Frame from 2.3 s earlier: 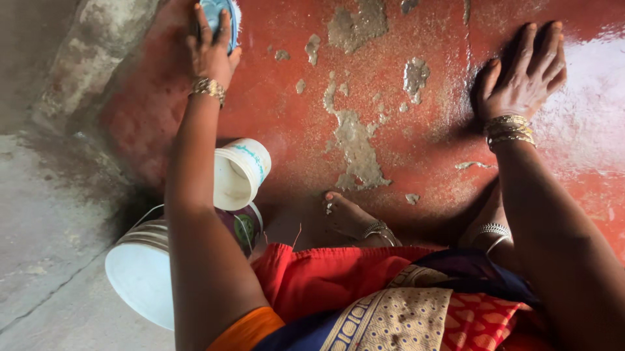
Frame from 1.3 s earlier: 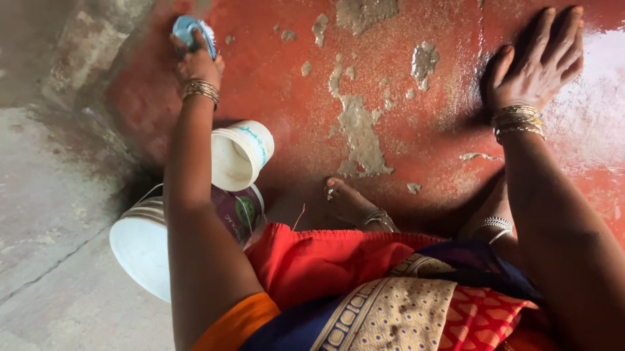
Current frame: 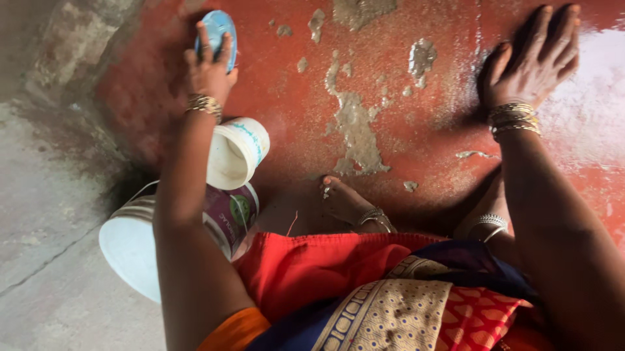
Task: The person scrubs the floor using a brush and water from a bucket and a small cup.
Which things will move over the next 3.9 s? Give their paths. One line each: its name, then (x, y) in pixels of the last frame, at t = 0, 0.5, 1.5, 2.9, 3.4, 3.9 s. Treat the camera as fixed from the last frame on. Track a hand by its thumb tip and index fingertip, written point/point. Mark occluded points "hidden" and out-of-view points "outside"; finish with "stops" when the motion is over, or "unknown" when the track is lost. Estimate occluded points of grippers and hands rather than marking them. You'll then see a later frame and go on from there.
blue oval scrub brush: (217, 41) (211, 41) (185, 85) (222, 84) (238, 38) (287, 41)
left hand: (233, 72)/(226, 33) (223, 75)/(225, 37) (201, 106)/(194, 81) (209, 109)/(229, 76) (247, 59)/(237, 25) (288, 79)/(298, 32)
right hand: (507, 47)/(552, 8) (508, 47)/(552, 7) (509, 44)/(561, 3) (523, 40)/(570, 5) (524, 41)/(575, 1) (523, 37)/outside

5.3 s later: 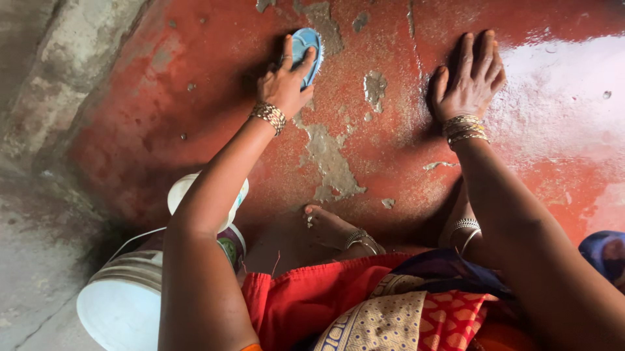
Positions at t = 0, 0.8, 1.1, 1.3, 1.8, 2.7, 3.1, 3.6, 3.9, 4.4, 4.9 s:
blue oval scrub brush: (304, 59) (422, 100) stops
small white plastic cup: (208, 199) (208, 199) (208, 199) (212, 187) (98, 296) hidden hidden (109, 304) (119, 279) (339, 212) (377, 200)
left hand: (310, 93)/(315, 51) (274, 168)/(258, 131) (214, 204)/(186, 196) (250, 205)/(231, 193) (105, 326)/(82, 323) (192, 239)/(185, 235) (190, 255)/(181, 249) (106, 331)/(98, 336) (125, 336)/(115, 327) (335, 263)/(351, 248) (399, 247)/(395, 236)
right hand: (442, 69)/(472, 33) (442, 81)/(472, 46) (453, 65)/(483, 30) (455, 66)/(483, 29) (452, 68)/(480, 35) (450, 75)/(483, 39) (453, 74)/(486, 40) (455, 77)/(487, 42) (465, 74)/(489, 46) (422, 72)/(413, 67) (390, 93)/(378, 88)

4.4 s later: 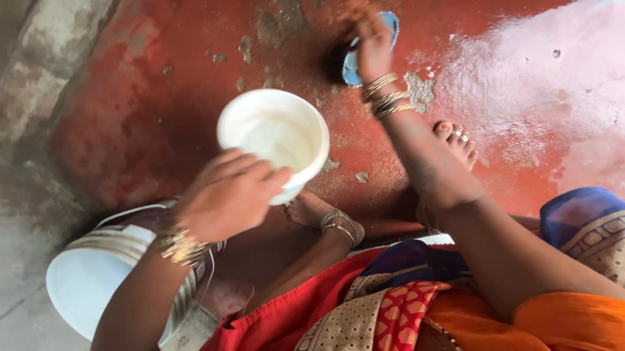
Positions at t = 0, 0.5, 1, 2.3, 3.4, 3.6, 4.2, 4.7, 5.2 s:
blue oval scrub brush: (369, 49) (369, 49) (369, 49) (355, 31) outside outside outside (239, 31) outside
small white plastic cup: (273, 144) (314, 130) (277, 116) (161, 152) stops
left hand: (267, 191)/(282, 175) (333, 173)/(327, 162) (297, 151)/(288, 136) (260, 98)/(237, 71) (278, 69)/(244, 54) (277, 71)/(243, 56) (277, 72)/(242, 56) (285, 75)/(250, 61) unknown
right hand: (364, 17)/(356, 14) (338, 44)/(326, 40) (372, 29)/(363, 21) (327, 44)/(387, 7) outside (304, 47)/outside outside (262, 64)/(239, 8) outside

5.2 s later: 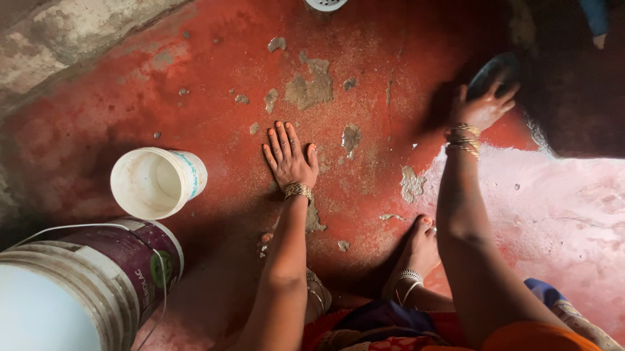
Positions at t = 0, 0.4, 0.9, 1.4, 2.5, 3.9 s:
blue oval scrub brush: (493, 78) (303, 101) (498, 81) (307, 121) (356, 123) (476, 76)
right hand: (456, 89)/(499, 70) (307, 122)/(309, 78) (460, 95)/(501, 68) (308, 142)/(317, 106) (352, 147)/(367, 120) (446, 90)/(491, 79)

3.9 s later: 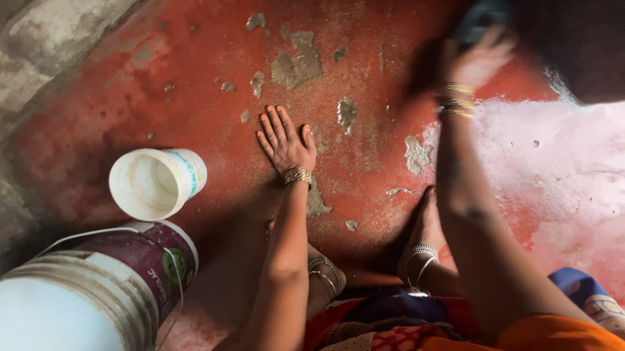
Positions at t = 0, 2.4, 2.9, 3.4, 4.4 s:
blue oval scrub brush: (480, 24) (285, 32) (348, 14) (406, 39) (394, 57)
right hand: (448, 47)/(498, 25) (299, 72)/(294, 31) (349, 44)/(355, 7) (410, 44)/(428, 37) (376, 88)/(400, 56)

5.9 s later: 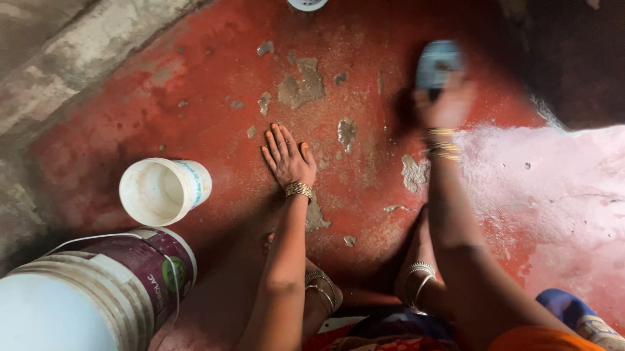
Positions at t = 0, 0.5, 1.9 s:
blue oval scrub brush: (438, 69) (342, 101) (265, 159)
small white plastic cup: (165, 190) (165, 190) (266, 240)
left hand: (303, 144)/(279, 126) (298, 151)/(281, 132) (279, 223)/(283, 213)
right hand: (417, 96)/(456, 68) (336, 129)/(355, 105) (275, 168)/(273, 146)

